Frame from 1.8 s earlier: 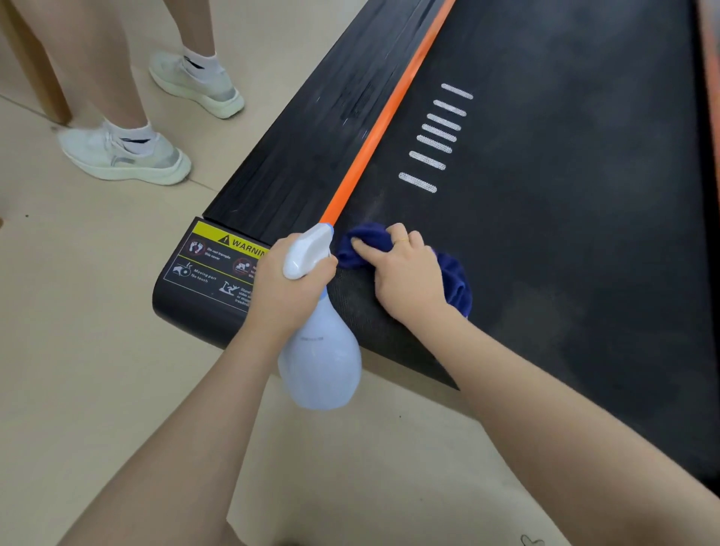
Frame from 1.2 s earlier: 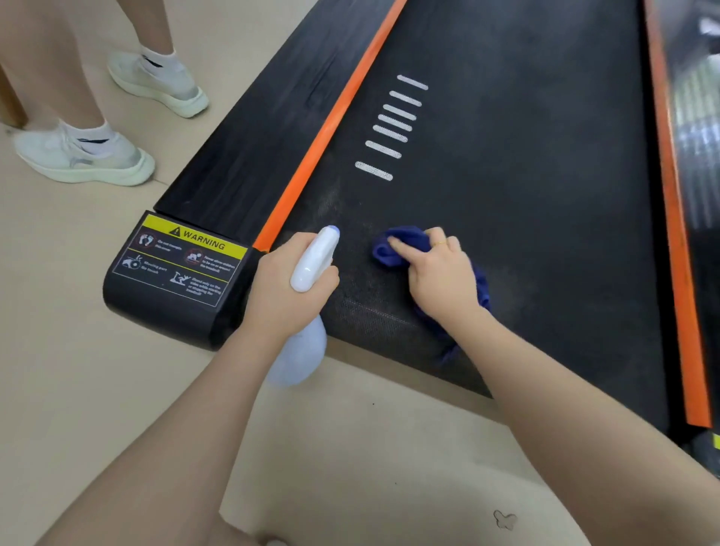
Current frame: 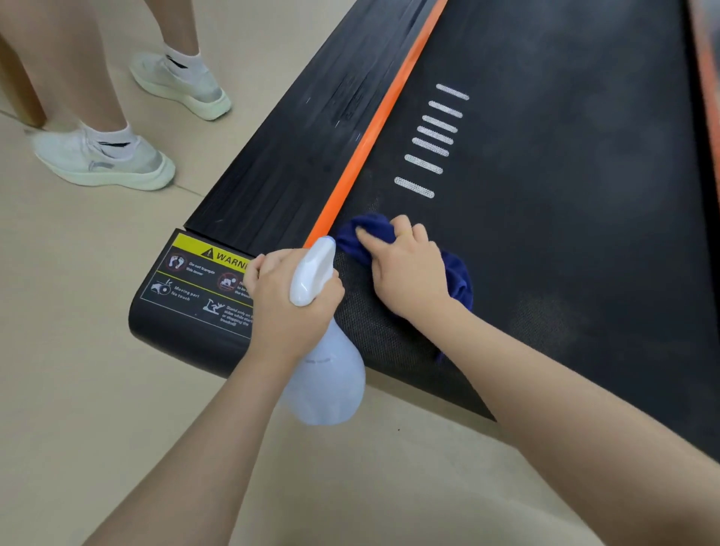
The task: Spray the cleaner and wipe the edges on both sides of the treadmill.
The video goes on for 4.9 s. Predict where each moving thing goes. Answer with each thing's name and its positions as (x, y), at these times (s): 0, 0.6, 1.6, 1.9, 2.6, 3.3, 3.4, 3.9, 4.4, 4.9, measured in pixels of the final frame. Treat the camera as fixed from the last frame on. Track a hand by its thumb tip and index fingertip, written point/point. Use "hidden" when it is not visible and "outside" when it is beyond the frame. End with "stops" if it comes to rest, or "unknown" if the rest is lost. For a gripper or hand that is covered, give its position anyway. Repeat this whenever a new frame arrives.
translucent spray bottle with white trigger: (321, 343) (320, 343) (469, 374) (517, 386) (571, 442) outside outside (460, 458) (379, 406) (275, 396)
dark blue cleaning cloth: (411, 262) (410, 250) (530, 330) (561, 364) (667, 358) outside (685, 380) (568, 348) (484, 345) (424, 306)
left hand: (331, 276)/(329, 276) (332, 274)/(328, 276) (512, 318)/(511, 284) (557, 325)/(554, 304) (604, 389)/(607, 370) (658, 491)/(662, 498) (658, 482)/(630, 478) (485, 397)/(487, 381) (397, 340)/(419, 322) (291, 336)/(309, 321)
right hand: (381, 258)/(363, 233) (380, 237)/(367, 215) (529, 327)/(507, 307) (536, 372)/(516, 350) (665, 343)/(646, 324) outside/(719, 339) (690, 364)/(673, 337) (534, 346)/(526, 328) (453, 352)/(446, 330) (392, 306)/(387, 287)

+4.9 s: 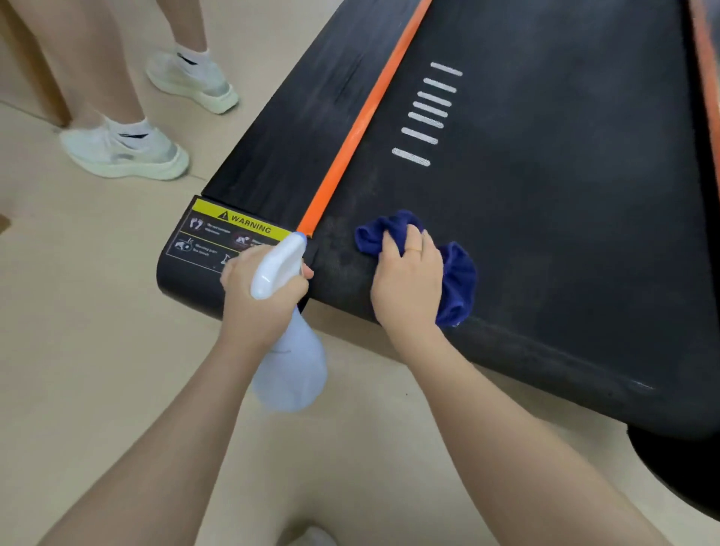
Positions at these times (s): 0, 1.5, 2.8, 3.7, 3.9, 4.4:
translucent spray bottle with white trigger: (286, 332) (292, 319) (356, 358) (495, 386) (535, 400) (561, 406)
dark blue cleaning cloth: (422, 263) (407, 192) (439, 309) (580, 361) (663, 391) (659, 401)
left hand: (299, 280)/(314, 266) (295, 254)/(286, 269) (389, 306)/(394, 291) (534, 347)/(538, 337) (572, 358)/(578, 350) (595, 358)/(601, 349)
right hand: (392, 263)/(388, 249) (374, 192)/(385, 160) (420, 321)/(402, 292) (575, 357)/(561, 335) (662, 386)/(652, 364) (644, 415)/(638, 375)

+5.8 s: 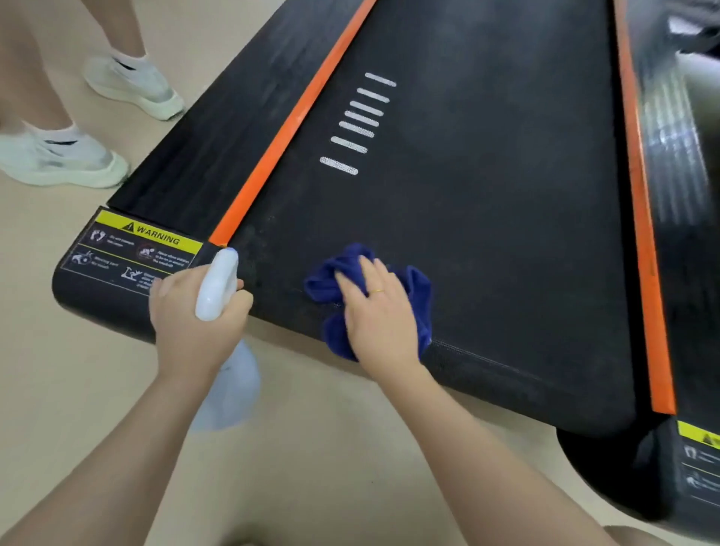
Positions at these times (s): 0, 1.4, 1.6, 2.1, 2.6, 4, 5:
translucent spray bottle with white trigger: (222, 351) (328, 442) (404, 476) (455, 514) (242, 399) (113, 351) (173, 387)
dark blue cleaning cloth: (371, 301) (530, 391) (550, 413) (569, 402) (342, 318) (214, 235) (309, 268)
left hand: (234, 295)/(236, 297) (360, 410)/(383, 386) (450, 448)/(456, 425) (478, 460)/(466, 452) (271, 345)/(269, 302) (132, 304)/(142, 257) (189, 343)/(204, 294)
right hand: (350, 307)/(341, 284) (508, 415)/(484, 420) (566, 414)/(541, 389) (584, 399)/(601, 354) (314, 341)/(289, 318) (180, 248)/(163, 247) (291, 296)/(272, 277)

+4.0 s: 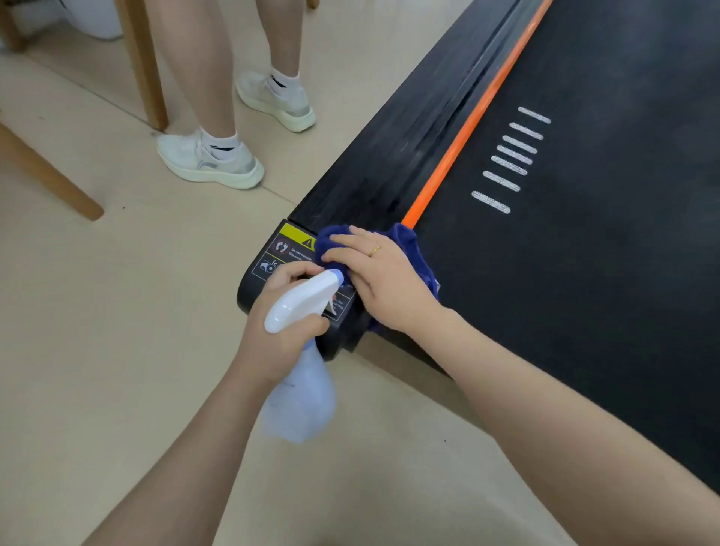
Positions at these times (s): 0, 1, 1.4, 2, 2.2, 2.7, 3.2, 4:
translucent spray bottle with white trigger: (299, 362) (359, 414) (359, 369) (460, 413) (512, 446) outside outside outside
dark blue cleaning cloth: (380, 261) (457, 305) (473, 268) (591, 407) (571, 409) outside outside outside
left hand: (322, 322)/(327, 276) (377, 372)/(394, 327) (380, 327)/(391, 302) (479, 382)/(510, 339) (537, 420)/(562, 384) outside outside outside
right hand: (352, 270)/(329, 264) (434, 330)/(417, 307) (439, 250)/(437, 236) (585, 430)/(579, 380) (565, 438)/(557, 386) outside outside outside

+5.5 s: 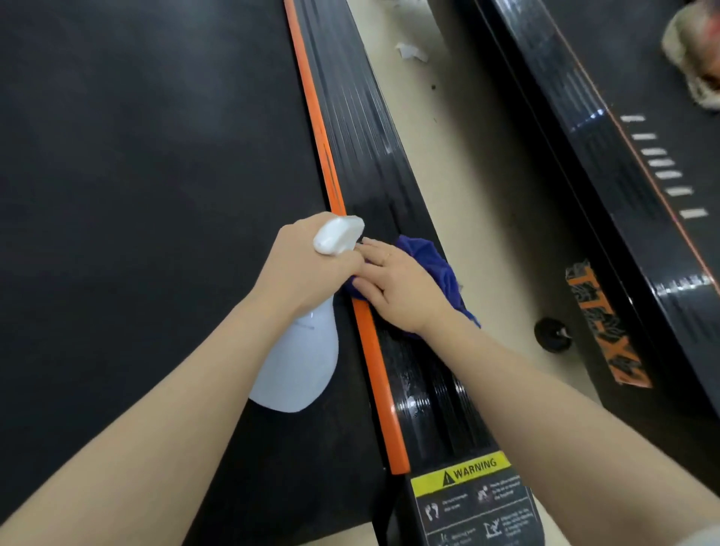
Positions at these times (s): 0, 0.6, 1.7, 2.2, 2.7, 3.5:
translucent spray bottle with white trigger: (304, 326) (283, 406) (280, 439) (253, 408) outside hidden
dark blue cleaning cloth: (419, 276) (449, 411) (455, 340) (415, 316) (391, 478) hidden
left hand: (355, 254)/(349, 248) (342, 340)/(359, 291) (337, 347)/(337, 345) (283, 316)/(283, 314) outside/(171, 508) unknown
right hand: (355, 278)/(347, 275) (403, 458)/(380, 444) (440, 299)/(442, 277) (374, 298)/(370, 277) (348, 501)/(319, 502) unknown

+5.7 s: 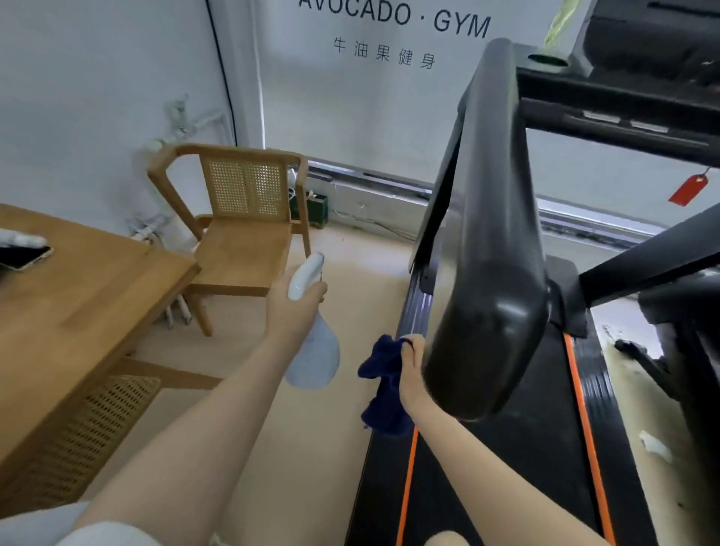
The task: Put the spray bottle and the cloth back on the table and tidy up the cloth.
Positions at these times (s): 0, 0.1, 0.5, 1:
translucent spray bottle with white trigger: (311, 329) (295, 311) (261, 251) (184, 193)
dark blue cleaning cloth: hidden (363, 369) (297, 288) (235, 207)
left hand: (321, 282)/(321, 268) (310, 265)/(307, 251) (267, 217)/(266, 205) (182, 161)/(176, 148)

